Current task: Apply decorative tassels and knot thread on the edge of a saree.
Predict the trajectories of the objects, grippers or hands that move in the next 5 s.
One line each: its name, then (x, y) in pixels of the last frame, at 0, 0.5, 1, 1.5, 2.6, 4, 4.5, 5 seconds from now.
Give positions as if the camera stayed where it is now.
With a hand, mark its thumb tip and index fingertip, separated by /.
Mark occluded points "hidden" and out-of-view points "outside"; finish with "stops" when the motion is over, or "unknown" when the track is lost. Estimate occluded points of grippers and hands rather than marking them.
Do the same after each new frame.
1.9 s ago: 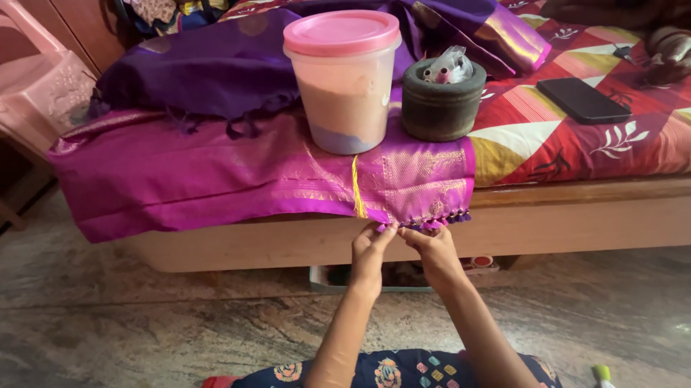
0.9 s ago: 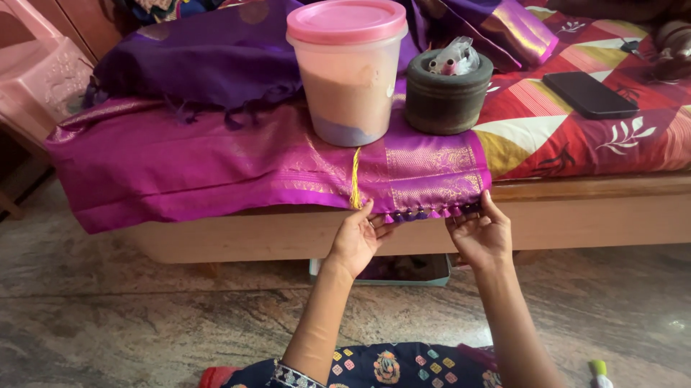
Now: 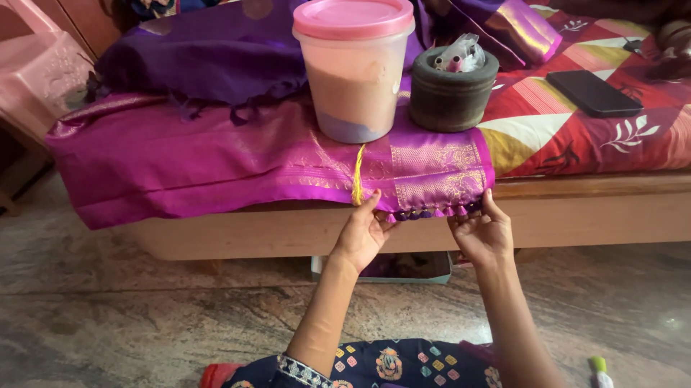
left hand: (380, 196)/(386, 199) (393, 212)/(404, 219) (387, 212)/(397, 217) (384, 206)/(390, 210) (386, 217)/(393, 215) (371, 197)/(392, 192) (361, 198)/(395, 192) (369, 217)/(377, 206)
right hand: (491, 190)/(477, 185) (488, 192)/(474, 188) (486, 193)/(472, 191) (464, 201)/(453, 199) (418, 212)/(416, 203) (428, 225)/(427, 225) (468, 212)/(458, 215) (492, 336)/(502, 337)

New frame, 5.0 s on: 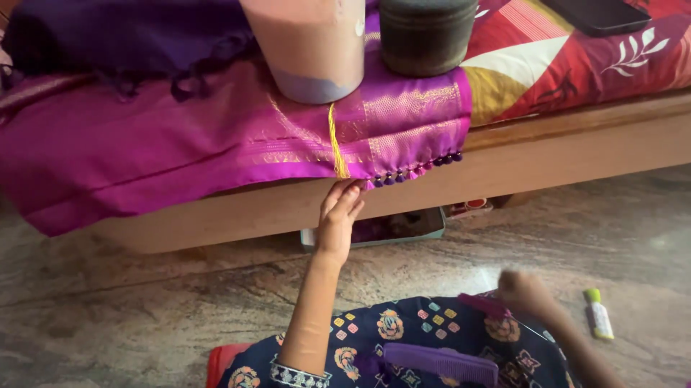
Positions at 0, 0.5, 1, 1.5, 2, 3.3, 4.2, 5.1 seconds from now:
magenta thread bundle with needle: (483, 304) (479, 305) (477, 302) (389, 265) (372, 220) (366, 217) stops
left hand: (350, 188)/(359, 175) (365, 185)/(372, 188) (382, 190)/(385, 190) (345, 175)/(348, 171) stops
right hand: (492, 288)/(502, 287) (492, 329)/(496, 335) (492, 326)/(496, 322) (391, 249)/(388, 244) (364, 200)/(361, 193) stops

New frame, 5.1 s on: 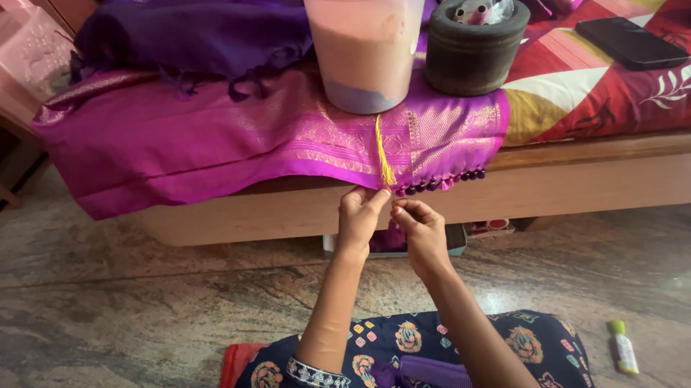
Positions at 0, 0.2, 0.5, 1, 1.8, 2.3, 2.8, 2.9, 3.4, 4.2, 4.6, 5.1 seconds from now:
magenta thread bundle with needle: (397, 232) (398, 232) (397, 232) (396, 231) (398, 234) (392, 229) (393, 229) (392, 230) (393, 231) (388, 225) (393, 207) (402, 172)
left hand: (386, 189)/(388, 187) (386, 190)/(388, 188) (387, 190)/(391, 187) (387, 190)/(390, 187) (386, 193)/(389, 189) (389, 192)/(392, 192) (387, 185)/(396, 195) (387, 181)/(391, 196) (379, 178)/(390, 198) (392, 195)/(401, 188) stops
right hand: (397, 210)/(395, 205) (398, 210)/(396, 205) (398, 208)/(396, 204) (397, 209)/(395, 204) (395, 209)/(393, 205) (395, 204)/(399, 194) (403, 187)/(401, 187) (401, 185)/(399, 188) (402, 186)/(395, 190) (409, 177)/(408, 172) (417, 145)/(414, 142) (429, 116)/(429, 112)

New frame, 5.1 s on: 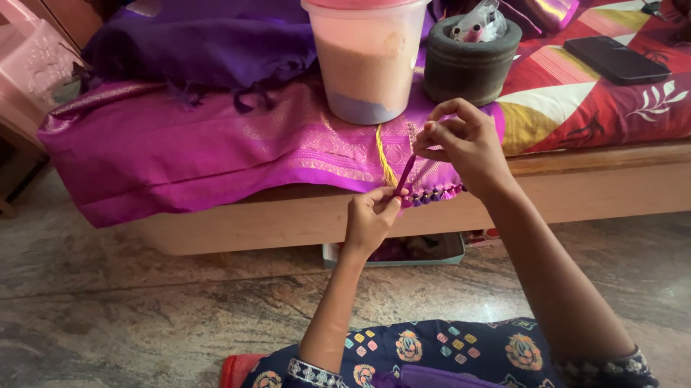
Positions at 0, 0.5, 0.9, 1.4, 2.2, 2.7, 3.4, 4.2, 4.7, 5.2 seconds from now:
magenta thread bundle with needle: (405, 177) (399, 219) (391, 221) (389, 213) (400, 218) (399, 206) (398, 206) (403, 218) (395, 222) (390, 221)
purple plastic comb: (443, 378) (443, 378) (443, 378) (443, 378) (443, 378) (443, 378) (443, 378) (427, 371) (458, 291) (466, 217)
left hand: (397, 197)/(406, 191) (393, 199)/(381, 204) (390, 205)/(379, 211) (388, 204)/(378, 218) (401, 198)/(404, 204) (400, 202)/(400, 198) (397, 192)/(400, 202) (400, 200)/(408, 200) (393, 201)/(400, 203) (388, 195)/(395, 201)
right hand: (431, 123)/(431, 120) (419, 235)/(413, 236) (401, 293)/(386, 284) (394, 199)/(386, 200) (402, 208)/(394, 211) (411, 201)/(403, 201) (402, 203)/(393, 205) (435, 357)/(427, 347) (437, 292)/(433, 262) (439, 218)/(421, 204)

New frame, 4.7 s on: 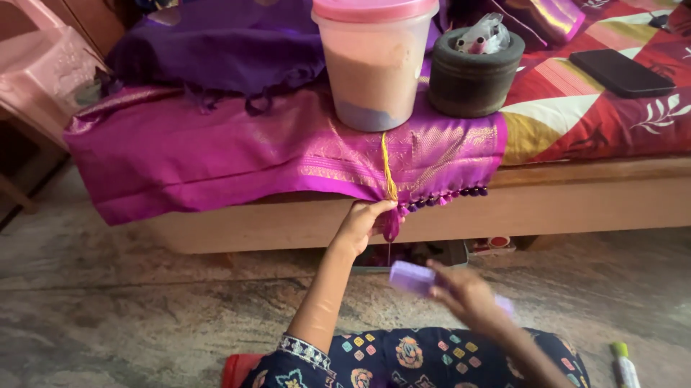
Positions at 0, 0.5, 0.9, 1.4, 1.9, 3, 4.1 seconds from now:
purple plastic comb: (448, 289) (449, 208) (449, 217) (455, 268) (459, 249) hidden hidden
left hand: (391, 203)/(398, 206) (386, 198)/(393, 204) (389, 199)/(395, 204) (391, 201)/(396, 207) (393, 201)/(399, 204) (401, 221)/(405, 221) (403, 212)/(406, 221)
right hand: (432, 295)/(429, 265) (434, 220)/(417, 206) (435, 225)/(419, 211) (443, 240)/(436, 232) (433, 222)/(418, 220) (410, 214)/(403, 214) (402, 225)/(394, 226)

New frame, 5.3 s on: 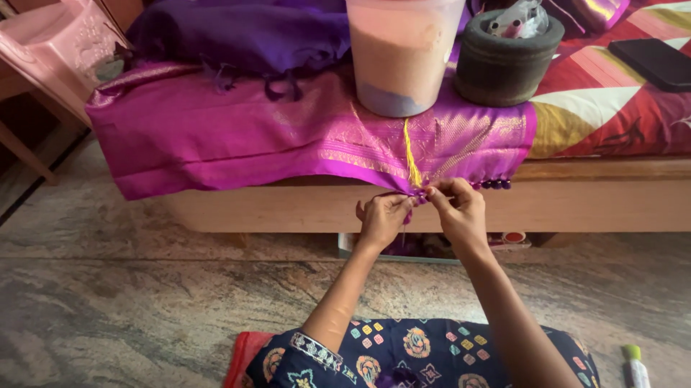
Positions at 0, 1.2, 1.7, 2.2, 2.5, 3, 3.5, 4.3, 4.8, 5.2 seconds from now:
magenta silk saree with gold border: (317, 130) (303, 129) (303, 128) (302, 126) (300, 126) (306, 129) stops
left hand: (413, 198)/(416, 206) (404, 198)/(404, 200) (405, 196)/(403, 202) (403, 195)/(402, 198) (402, 196)/(401, 198) (407, 198)/(408, 201) (411, 199)/(415, 203) stops

